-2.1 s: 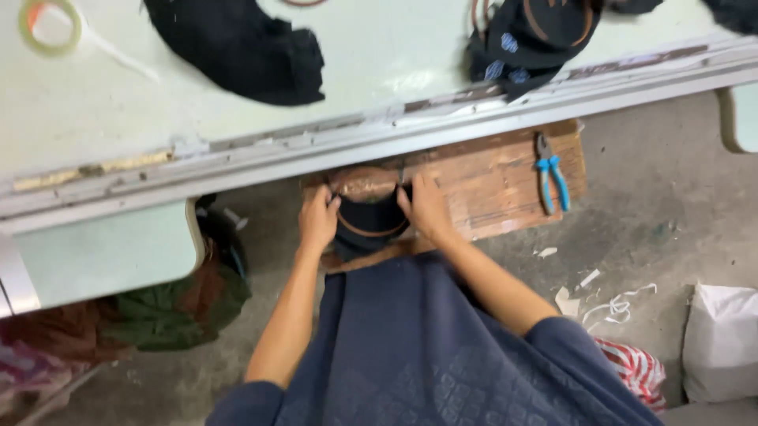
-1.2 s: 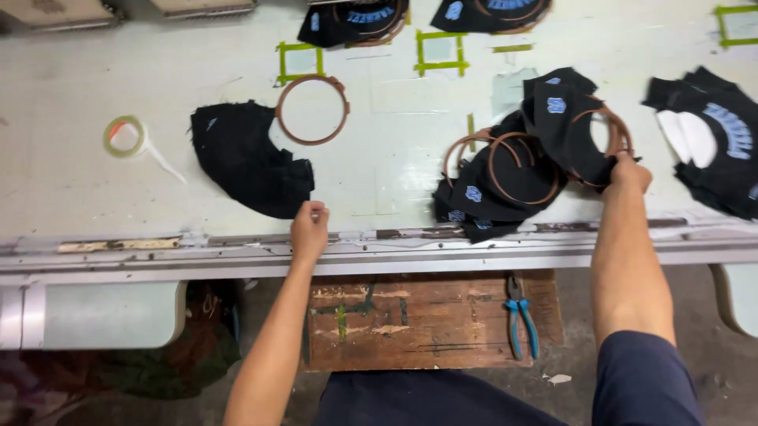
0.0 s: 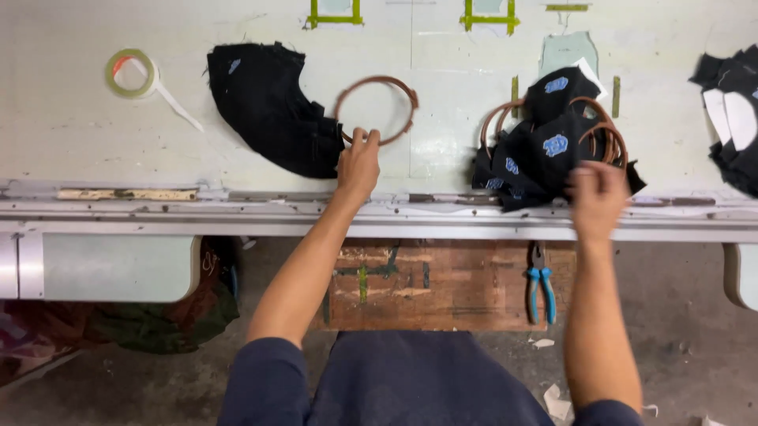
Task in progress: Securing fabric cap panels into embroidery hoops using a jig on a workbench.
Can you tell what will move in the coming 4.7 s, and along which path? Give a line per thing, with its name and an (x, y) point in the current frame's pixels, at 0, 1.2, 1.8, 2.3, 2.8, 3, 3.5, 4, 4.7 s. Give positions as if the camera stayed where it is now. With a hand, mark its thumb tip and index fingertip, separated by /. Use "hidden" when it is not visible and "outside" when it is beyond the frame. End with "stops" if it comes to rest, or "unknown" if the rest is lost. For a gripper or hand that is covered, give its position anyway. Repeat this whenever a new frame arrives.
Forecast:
brown outer hoop ring: (377, 111) (363, 259) (363, 268) (363, 271) (363, 272) (363, 264) stops
brown inner hoop ring: (377, 111) (443, 278) stops
black cap panel with blue logo: (268, 114) (268, 114) (268, 114) (268, 114) (268, 114) (262, 114) (243, 254) (282, 295) (325, 314)
left hand: (372, 154)/(377, 144) (322, 272)/(321, 250) (324, 278)/(326, 253) (321, 196)/(317, 200) (309, 162)/(289, 149) (301, 150)/(293, 138) (257, 275)/(262, 262) (302, 285)/(284, 275) (287, 293)/(276, 287)
right hand: (581, 169)/(586, 163) (387, 266)/(393, 249) (391, 278)/(391, 264) (390, 281)/(394, 268) (378, 291)/(386, 276) (372, 298)/(381, 285) (292, 251)/(296, 229) (292, 290)/(287, 256) (372, 295)/(386, 289)

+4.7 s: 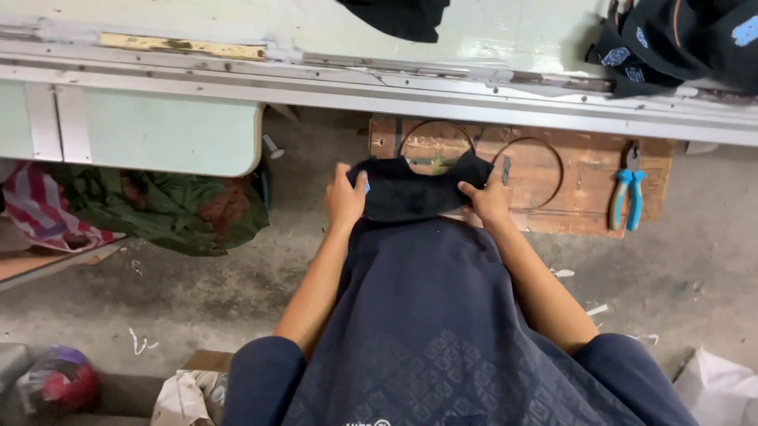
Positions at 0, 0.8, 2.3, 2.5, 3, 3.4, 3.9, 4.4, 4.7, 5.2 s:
black cap panel with blue logo: (415, 195) (445, 181) (445, 178) (447, 179) (446, 177) (450, 180) (448, 180) (445, 178) (443, 183) (439, 174)
left hand: (364, 177)/(350, 172) (444, 153)/(433, 157) (432, 159)/(427, 146) (434, 171)/(434, 158) (431, 193)/(427, 157) (431, 193)/(429, 155) (431, 194)/(429, 155) (431, 193)/(429, 155) (428, 193)/(430, 157) (431, 192)/(432, 192)
right hand: (461, 182)/(472, 179) (451, 164)/(457, 160) (449, 161)/(461, 153) (448, 170)/(454, 165) (442, 196)/(457, 162) (454, 161)/(477, 141) (465, 148)/(470, 142) (443, 174)/(447, 168) (441, 187)/(450, 166) (438, 188)/(447, 163)

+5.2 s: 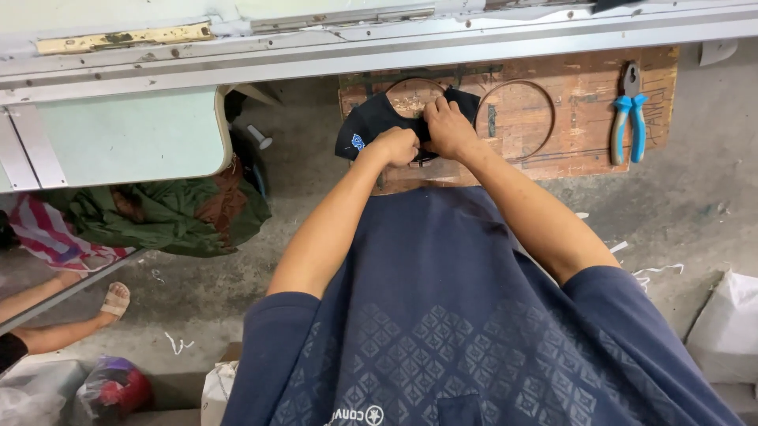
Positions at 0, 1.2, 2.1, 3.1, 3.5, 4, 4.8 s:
black cap panel with blue logo: (412, 133) (402, 206) (418, 148) (419, 145) (419, 142) stops
left hand: (416, 153)/(418, 153) (394, 184)/(390, 189) (412, 117)/(404, 113) (411, 114)/(407, 105) (415, 138)/(412, 119) (416, 156)/(408, 118) (415, 156)/(406, 116)
right hand: (424, 147)/(428, 119) (417, 182)/(421, 179) (426, 119)/(431, 115) (424, 119)/(430, 104) (426, 142)/(429, 122) (426, 157)/(431, 124) (426, 155)/(438, 117)

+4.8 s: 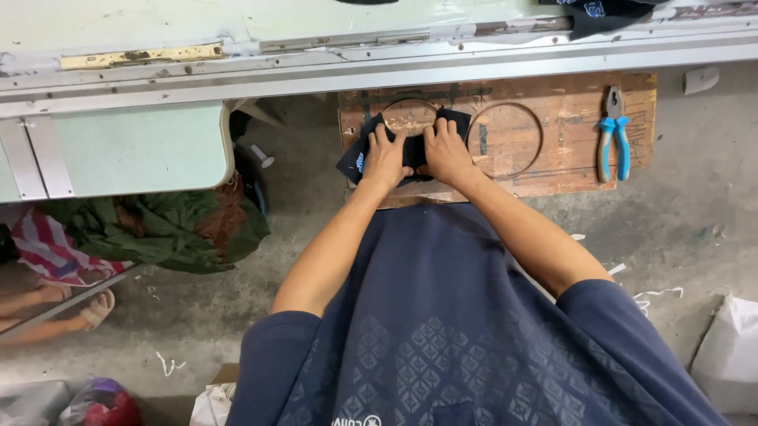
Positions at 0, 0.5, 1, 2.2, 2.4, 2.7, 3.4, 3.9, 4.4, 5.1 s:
brown inner hoop ring: (505, 140) (505, 140) (505, 140) (505, 140) (505, 140) (516, 155) (415, 137) stops
left hand: (411, 172)/(402, 134) (383, 131)/(379, 124) (407, 158)/(401, 145) (409, 169)/(403, 133) (415, 170)/(405, 133) (398, 132)/(395, 118) (395, 117)/(400, 98) (395, 113)/(400, 94) (398, 114)/(401, 88) (411, 117)/(407, 92)
right hand: (421, 172)/(432, 136) (421, 175)/(429, 138) (421, 176)/(429, 139) (420, 171)/(429, 135) (469, 142)/(484, 119) (556, 155)/(561, 149) (446, 130)/(452, 117) (435, 108)/(430, 98) (431, 107)/(422, 90) (419, 117)/(415, 95)

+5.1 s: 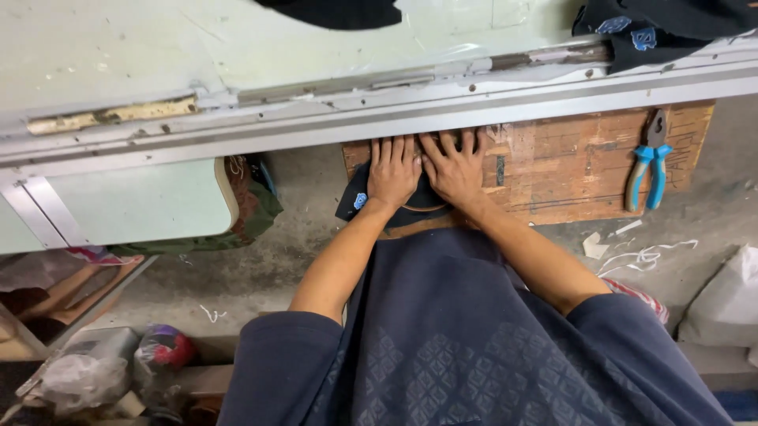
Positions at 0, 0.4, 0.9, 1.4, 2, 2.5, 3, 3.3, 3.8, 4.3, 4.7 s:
left hand: (416, 154)/(411, 127) (418, 155)/(412, 129) (416, 156)/(411, 129) (388, 157)/(379, 147) (414, 168)/(404, 161) (384, 150)/(375, 143) (385, 157)/(375, 153) (382, 157)/(377, 147) (452, 194)/(441, 134) (459, 196)/(442, 135) (449, 193)/(442, 132)
right hand: (425, 151)/(420, 130) (423, 153)/(415, 133) (422, 154)/(413, 131) (459, 152)/(470, 141) (425, 171)/(431, 175) (446, 146)/(454, 136) (442, 138)/(447, 131) (458, 149)/(464, 139) (454, 148)/(456, 151) (456, 145)/(459, 143) (453, 146)/(456, 148)

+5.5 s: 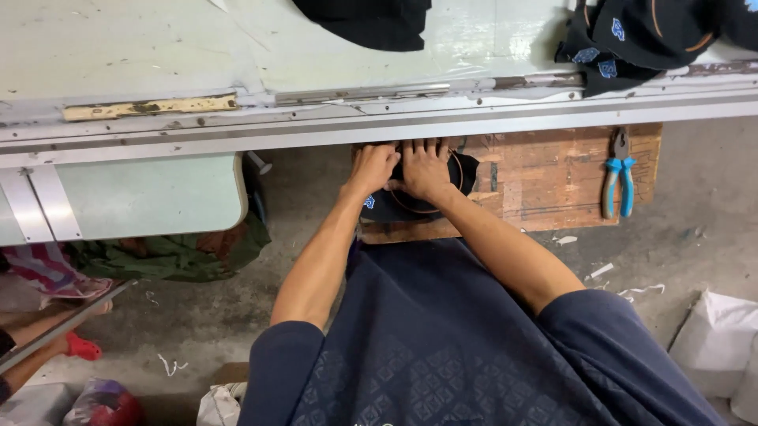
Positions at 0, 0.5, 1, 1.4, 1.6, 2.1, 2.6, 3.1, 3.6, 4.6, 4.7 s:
black cap panel with blue logo: (409, 199) (423, 198) (425, 193) (425, 193) (424, 195) (419, 197) (418, 194) (416, 201) (421, 195) (427, 190) (427, 185)
left hand: (399, 152)/(393, 160) (415, 179)/(394, 143) (421, 178)/(419, 167) (422, 171)/(414, 164) (418, 172)/(409, 153) (458, 190)/(439, 145) (457, 195)/(443, 138) (401, 152)/(391, 153) (397, 163)/(384, 150) (401, 194)/(382, 158) (400, 194)/(382, 158)
right hand: (389, 187)/(407, 133) (433, 181)/(462, 132) (436, 174)/(442, 169) (432, 169)/(440, 168) (434, 172)/(448, 150) (454, 156)/(459, 146) (457, 151)/(463, 159) (398, 182)/(412, 132) (442, 169)/(450, 142) (458, 197)/(477, 183) (457, 196)/(478, 181)

